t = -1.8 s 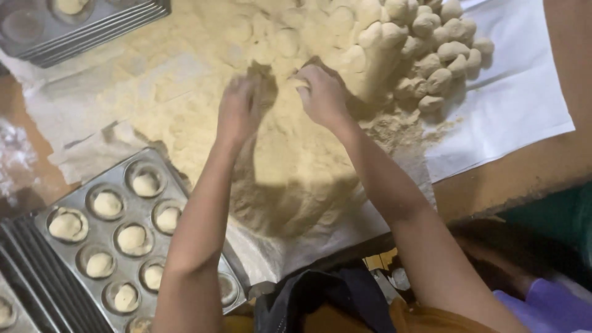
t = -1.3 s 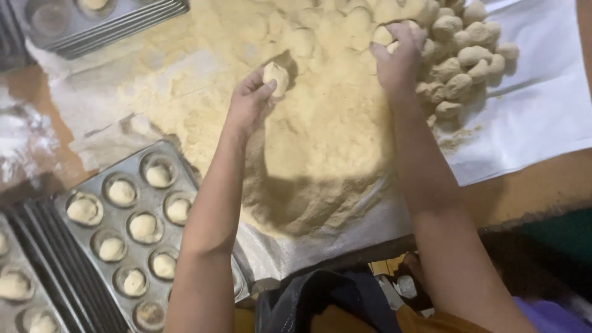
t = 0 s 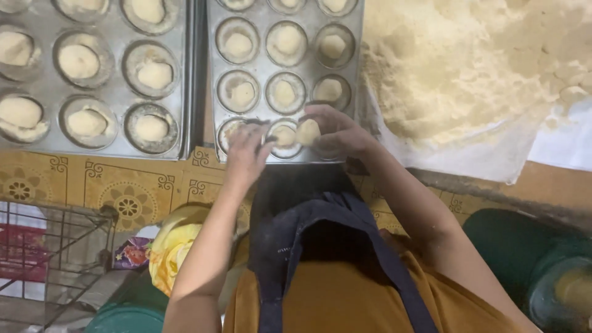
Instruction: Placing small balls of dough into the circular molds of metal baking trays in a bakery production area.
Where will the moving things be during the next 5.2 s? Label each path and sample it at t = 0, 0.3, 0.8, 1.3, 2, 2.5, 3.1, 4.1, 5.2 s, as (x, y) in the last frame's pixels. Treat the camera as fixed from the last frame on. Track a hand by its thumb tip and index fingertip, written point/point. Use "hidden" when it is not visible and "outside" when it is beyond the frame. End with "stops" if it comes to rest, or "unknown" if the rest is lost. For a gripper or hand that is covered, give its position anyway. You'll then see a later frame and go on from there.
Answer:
metal twelve-cup baking tray: (285, 67) (285, 67) (285, 70) (283, 34) (137, 17) (159, 3) (159, 3) hidden hidden
small dough ball: (285, 93) (285, 93) (286, 93) (263, 74) (75, 52) outside hidden hidden hidden
small dough ball: (233, 135) (242, 132) (244, 138) (205, 132) (42, 104) outside hidden hidden hidden
small dough ball: (284, 136) (287, 134) (287, 139) (262, 137) (91, 115) (23, 127) hidden hidden hidden
small dough ball: (308, 131) (330, 134) (333, 139) (327, 148) (161, 128) hidden hidden hidden hidden
left hand: (274, 143)/(268, 127) (289, 146)/(289, 141) (224, 119)/(210, 116) (166, 96)/(165, 92) outside outside outside outside outside
right hand: (316, 147)/(302, 116) (325, 136)/(324, 131) (352, 94)/(358, 85) (364, 67)/(367, 81) (181, 59)/(193, 70) outside outside outside outside

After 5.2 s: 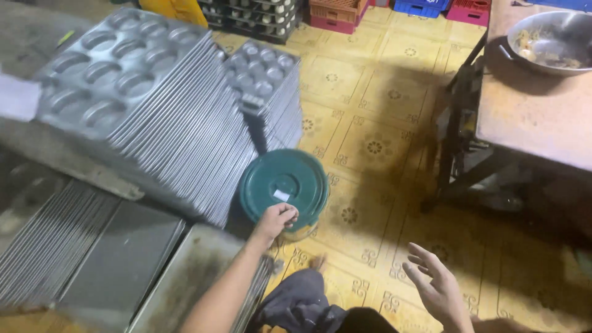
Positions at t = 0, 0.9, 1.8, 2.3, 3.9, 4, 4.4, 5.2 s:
left hand: (294, 212)/(297, 214) outside outside outside unknown
right hand: (406, 266)/(410, 246) (442, 60)/(441, 56) outside outside outside outside outside outside

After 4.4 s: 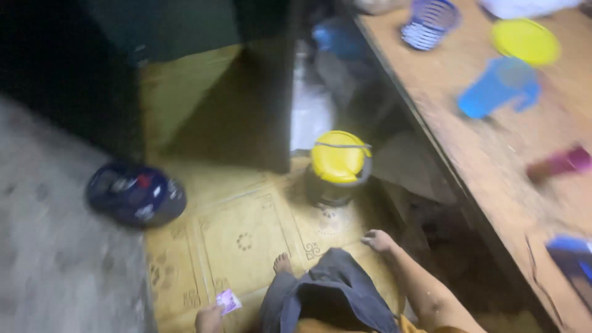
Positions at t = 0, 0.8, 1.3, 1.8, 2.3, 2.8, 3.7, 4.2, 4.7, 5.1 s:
purple 100 banknote: (228, 302) (283, 198) (365, 260) outside outside outside outside outside outside outside
left hand: (224, 302)/(222, 303) (276, 199)/(270, 200) (356, 255)/(352, 251) outside outside outside outside outside outside outside
right hand: (360, 237)/(364, 236) outside outside outside outside outside outside outside outside outside

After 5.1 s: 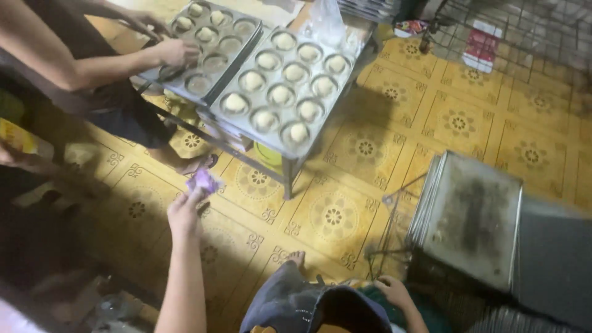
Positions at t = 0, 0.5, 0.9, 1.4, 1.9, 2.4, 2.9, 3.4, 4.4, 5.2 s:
purple 100 banknote: (204, 182) (248, 81) (239, 56) (220, 46) (237, 69) (241, 41) (224, 30) (205, 10) hidden hidden
left hand: (202, 185)/(203, 187) (241, 90)/(242, 91) (235, 71)/(235, 72) (217, 65)/(221, 67) (243, 95)/(237, 95) (243, 64)/(240, 71) (216, 50)/(220, 52) (251, 31)/(249, 37) (323, 38)/(317, 36) outside
right hand: (374, 279)/(378, 280) (399, 184)/(399, 184) (402, 116)/(400, 117) (378, 20)/(370, 15) outside (218, 9)/(212, 6) (222, 10)/(214, 0) outside (405, 11)/(397, 9) outside

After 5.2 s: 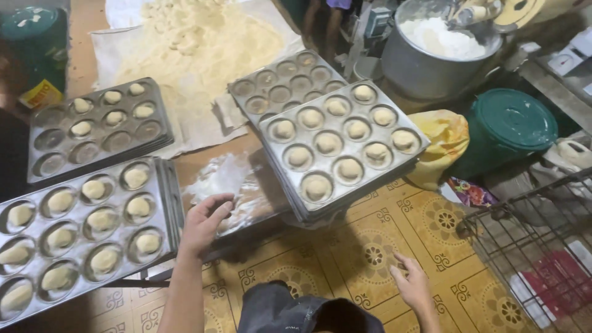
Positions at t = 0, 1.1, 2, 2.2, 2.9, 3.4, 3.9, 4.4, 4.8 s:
left hand: (230, 205)/(234, 198) (389, 126)/(384, 124) (383, 180)/(384, 179) (368, 167)/(353, 166) (345, 169)/(325, 165) (345, 166)/(320, 165) (398, 103)/(376, 90) (350, 68)/(331, 64) (336, 50)/(317, 46)
right hand: (391, 267)/(394, 255) (474, 205)/(475, 205) (465, 171)/(456, 163) (462, 170)/(456, 163) (449, 168)/(445, 160) (455, 142)/(447, 137) (437, 99)/(435, 99) (409, 68)/(407, 73) (375, 47)/(376, 51)

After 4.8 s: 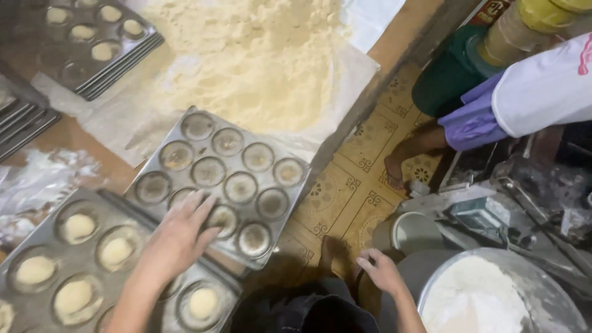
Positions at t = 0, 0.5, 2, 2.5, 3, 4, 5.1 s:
small dough ball: hidden hidden (262, 16) (262, 9) (292, 53) (268, 153) (154, 183)
small dough ball: hidden hidden (328, 0) (332, 1) outside (272, 59) (174, 149)
left hand: (219, 230)/(213, 197) (280, 202)/(263, 176) (307, 74)/(300, 66) (288, 7)/(283, 1) (306, 35)/(293, 26) (278, 136)/(259, 141) (161, 180)/(148, 181)
right hand: (359, 258)/(361, 260) (375, 166)/(372, 163) (328, 5)/outside (327, 6)/outside outside (272, 63)/(268, 57) (176, 146)/(169, 140)

